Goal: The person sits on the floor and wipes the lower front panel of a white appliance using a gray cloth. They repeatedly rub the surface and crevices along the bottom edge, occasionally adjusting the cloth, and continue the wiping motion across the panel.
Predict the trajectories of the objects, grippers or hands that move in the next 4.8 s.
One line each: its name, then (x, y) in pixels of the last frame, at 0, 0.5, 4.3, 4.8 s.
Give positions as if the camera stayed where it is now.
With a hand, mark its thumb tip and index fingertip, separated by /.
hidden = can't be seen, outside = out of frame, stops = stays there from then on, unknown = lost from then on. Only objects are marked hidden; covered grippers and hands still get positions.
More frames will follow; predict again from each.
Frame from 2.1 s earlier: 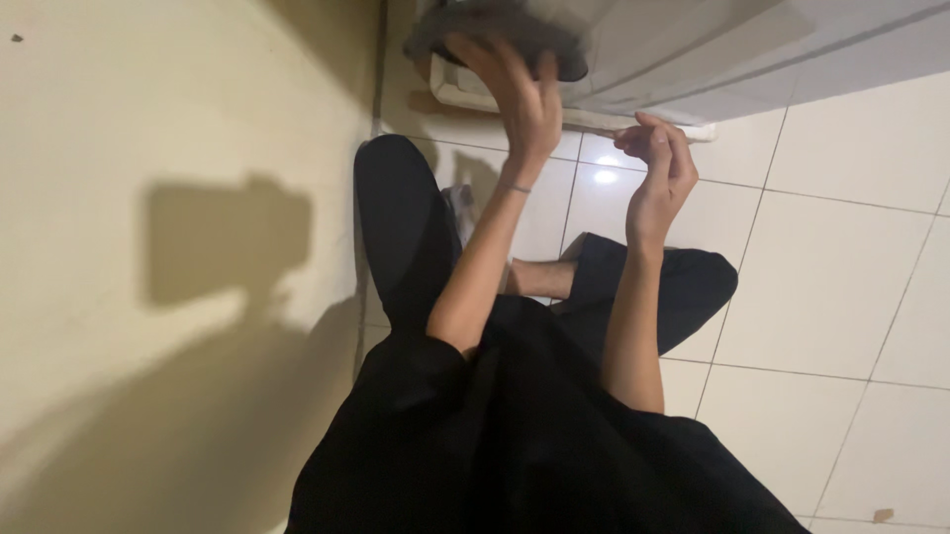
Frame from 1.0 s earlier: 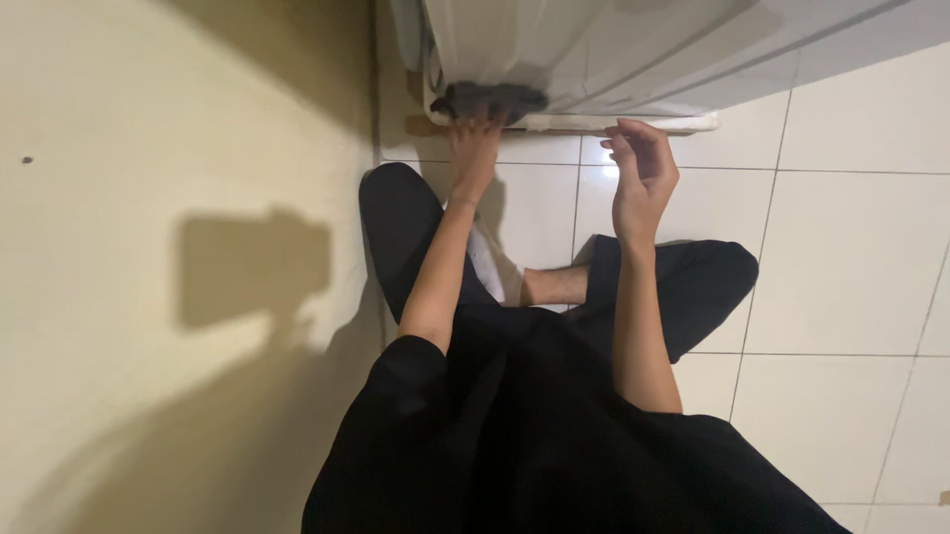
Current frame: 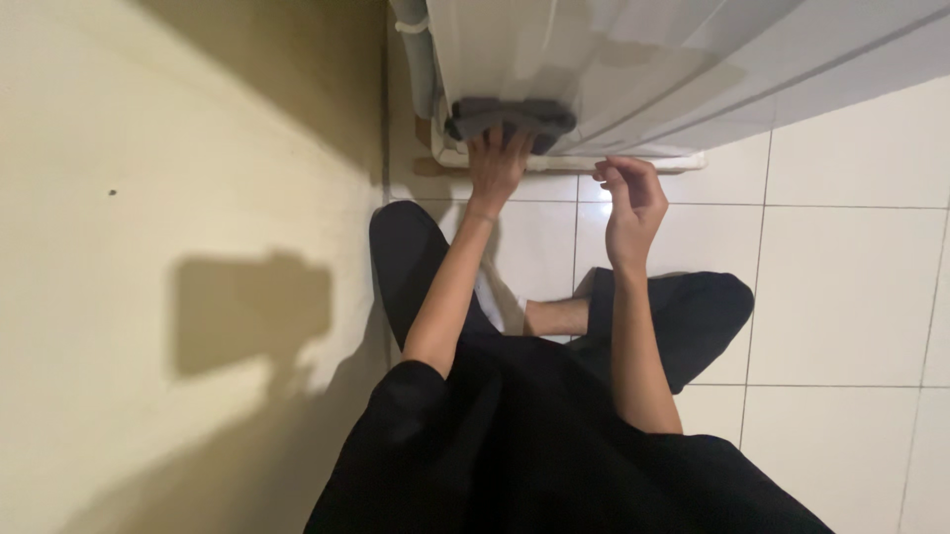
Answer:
gray cloth: (511, 122) outside hidden outside
left hand: (537, 134)/(530, 118) (601, 23)/outside unknown
right hand: (611, 174)/(611, 164) (624, 197)/(625, 208) outside outside

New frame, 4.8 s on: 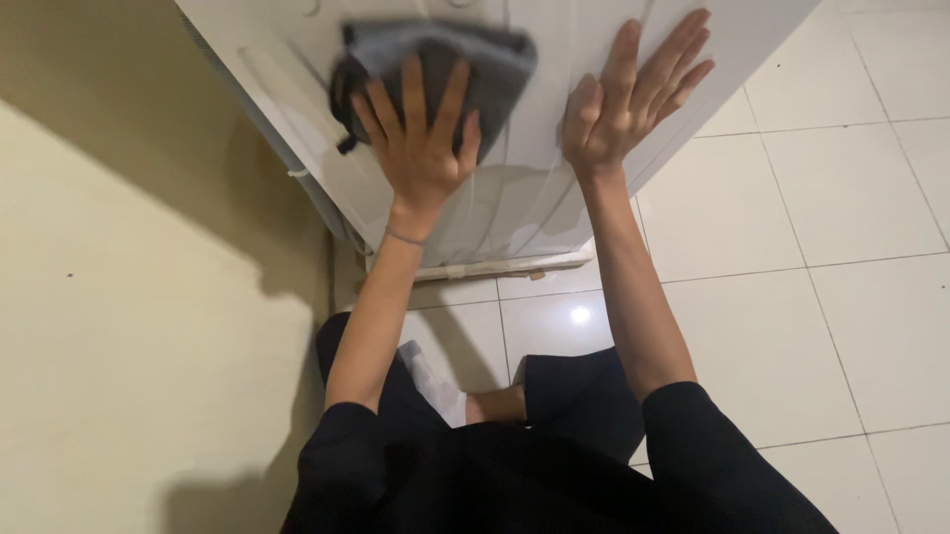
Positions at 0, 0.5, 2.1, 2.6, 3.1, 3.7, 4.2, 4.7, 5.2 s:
gray cloth: (433, 86) (416, 107) (451, 209) (453, 183) (449, 194) (414, 86) (401, 67) (449, 179) (359, 1)
left hand: (473, 107)/(463, 64) (472, 109)/(444, 73) (472, 232)/(480, 212) (480, 206)/(481, 187) (483, 207)/(479, 190) (485, 122)/(471, 87) (482, 106)/(466, 72) (492, 193)/(479, 168) (462, 7)/outside
right hand: (601, 78)/(631, 25) (596, 111)/(632, 61) unknown

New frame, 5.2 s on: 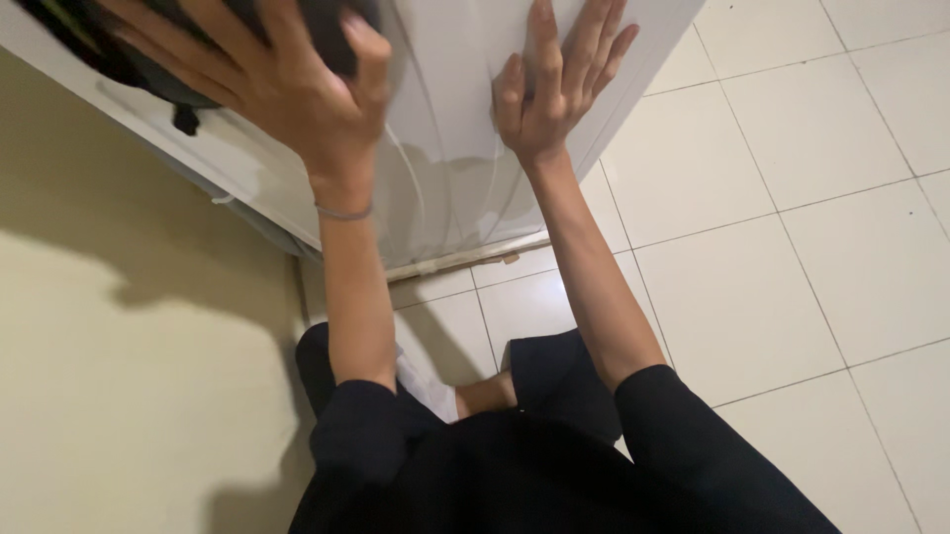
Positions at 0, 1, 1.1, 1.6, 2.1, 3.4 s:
gray cloth: (215, 37) (224, 21) (275, 33) (244, 1) outside outside
left hand: (344, 25)/outside outside (384, 37)/outside outside outside (416, 36)/outside
right hand: (521, 56)/(545, 5) (536, 72)/(557, 18) stops

